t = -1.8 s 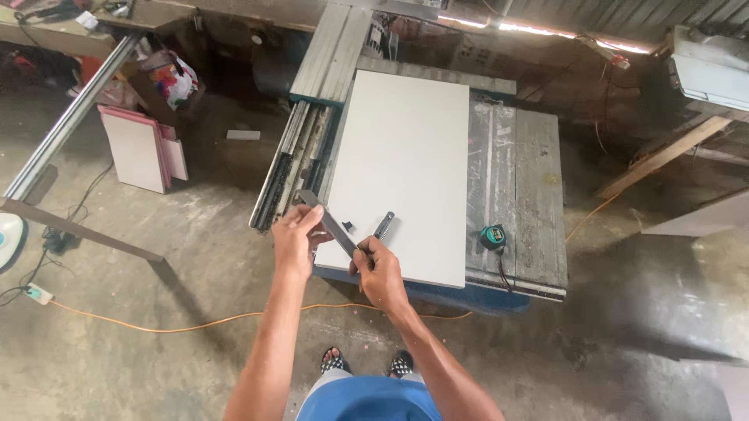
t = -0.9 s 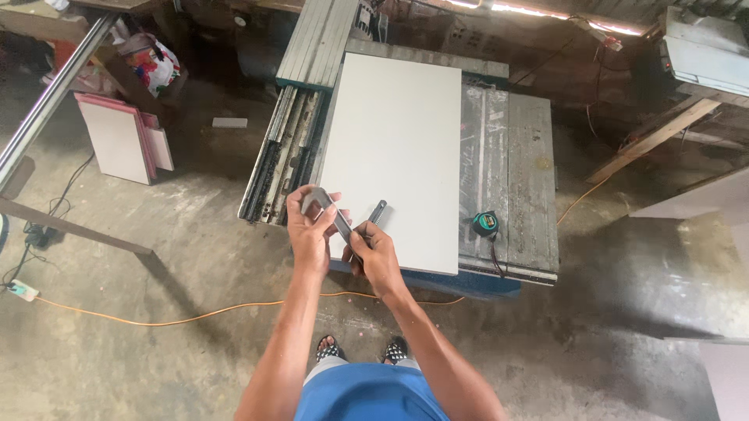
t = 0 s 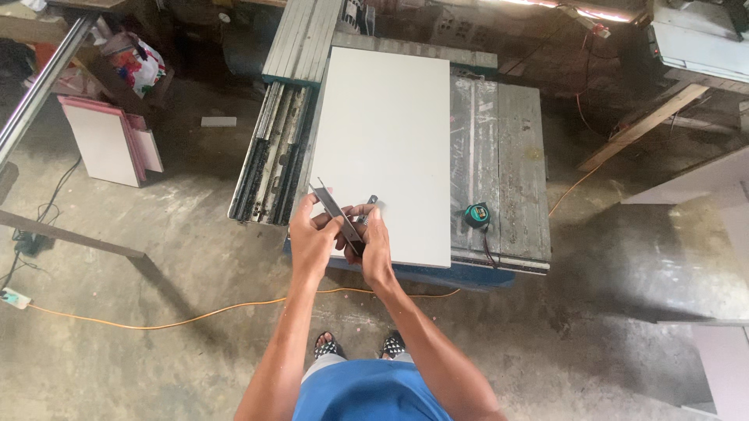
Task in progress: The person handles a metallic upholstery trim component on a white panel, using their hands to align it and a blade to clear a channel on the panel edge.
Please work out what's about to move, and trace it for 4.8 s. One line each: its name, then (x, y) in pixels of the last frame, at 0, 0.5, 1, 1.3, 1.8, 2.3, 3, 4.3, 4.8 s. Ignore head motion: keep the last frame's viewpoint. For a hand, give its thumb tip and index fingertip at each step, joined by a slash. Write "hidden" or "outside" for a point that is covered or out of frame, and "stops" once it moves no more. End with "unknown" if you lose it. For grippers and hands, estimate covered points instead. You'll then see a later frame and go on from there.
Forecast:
grey and black utility knife: (367, 207) (367, 207) (367, 207) (367, 207) (369, 213) (367, 216) (351, 198) (344, 192) (328, 170)
long dark metal blade strip: (338, 218) (327, 209) (358, 214) (383, 240) (407, 263) (395, 274) (382, 257) (363, 232) (356, 213)
left hand: (344, 218)/(334, 194) (328, 212)/(320, 183) (360, 225)/(360, 196) (391, 250)/(381, 226) (363, 234)/(353, 225) (376, 227)/(368, 227) (368, 204)/(355, 203) (326, 189)/(361, 194) (312, 164)/(342, 162)
right hand: (375, 210)/(350, 211) (340, 234)/(343, 226) (365, 226)/(357, 227) (386, 252)/(380, 256) (411, 279)/(405, 268) (403, 290)/(396, 277) (394, 279)/(387, 264) (376, 248)/(376, 231) (378, 232)/(362, 217)

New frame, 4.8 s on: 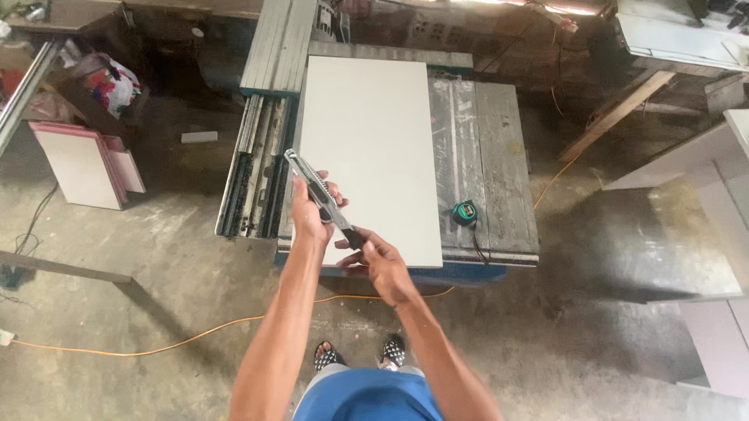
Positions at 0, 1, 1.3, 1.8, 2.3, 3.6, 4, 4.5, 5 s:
grey and black utility knife: (311, 184) (341, 188) (333, 190) (247, 210) (235, 208) (295, 201) (306, 207) (269, 253) (257, 268)
left hand: (295, 177)/(325, 174) (320, 180)/(353, 182) (312, 186)/(345, 186) (234, 212)/(255, 197) (229, 215)/(242, 197) (287, 199)/(306, 194) (296, 204)/(316, 200) (273, 255)/(275, 240) (281, 281)/(280, 248)
right hand: (365, 241)/(348, 227) (362, 224)/(350, 237) (358, 224)/(345, 237) (344, 227)/(332, 228) (276, 230)/(277, 216) (310, 228)/(308, 224) (324, 240)/(316, 228) (329, 241)/(323, 215) (339, 232)/(339, 221)

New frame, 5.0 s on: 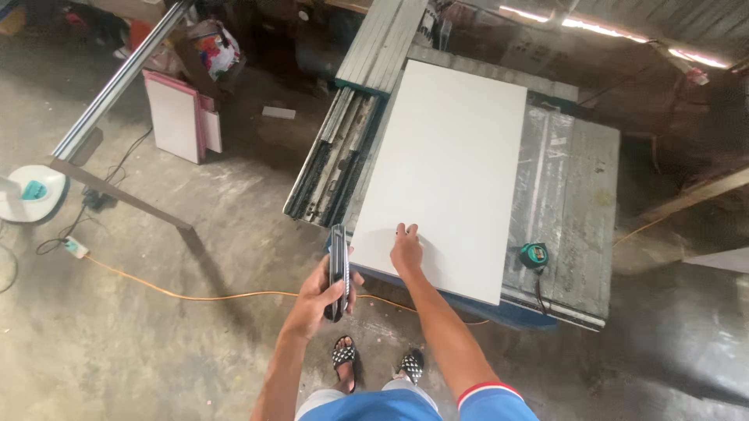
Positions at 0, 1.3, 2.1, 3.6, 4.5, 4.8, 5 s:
grey and black utility knife: (337, 272) (410, 263) (422, 253) (414, 259) (392, 266) (387, 273) (388, 290)
left hand: (346, 284)/(349, 249) (414, 291)/(419, 246) (418, 269)/(428, 265) (411, 267)/(407, 293) (388, 271)/(388, 304) (383, 281)/(381, 314) (384, 299)/(377, 327)
right hand: (397, 241)/(400, 230) (428, 244)/(410, 225) (438, 237)/(425, 224) (435, 230)/(432, 234) (405, 235)/(405, 237) (403, 248)/(402, 248) (406, 264)/(402, 268)

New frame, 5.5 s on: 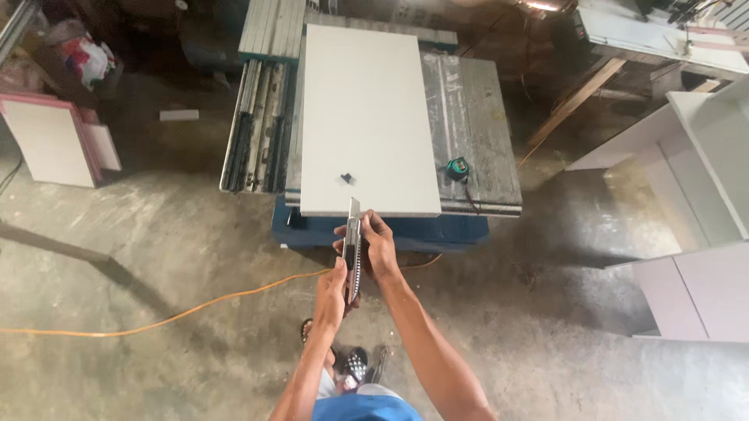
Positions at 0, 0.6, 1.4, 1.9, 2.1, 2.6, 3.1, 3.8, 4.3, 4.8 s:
grey and black utility knife: (352, 253) (330, 278) (352, 254) (364, 258) (383, 261) (392, 249) (391, 225) (402, 230) stops
left hand: (342, 258)/(354, 287) (326, 280)/(333, 310) (348, 260)/(352, 281) (360, 266)/(363, 277) (342, 244)/(341, 227) (349, 197)/(362, 182) (355, 196)/(362, 189) stops
right hand: (362, 217)/(358, 225) (344, 244)/(337, 248) (363, 231)/(357, 235) (358, 256)/(358, 242) (383, 258)/(390, 243) (389, 248)/(391, 238) (385, 225)/(386, 204) stops

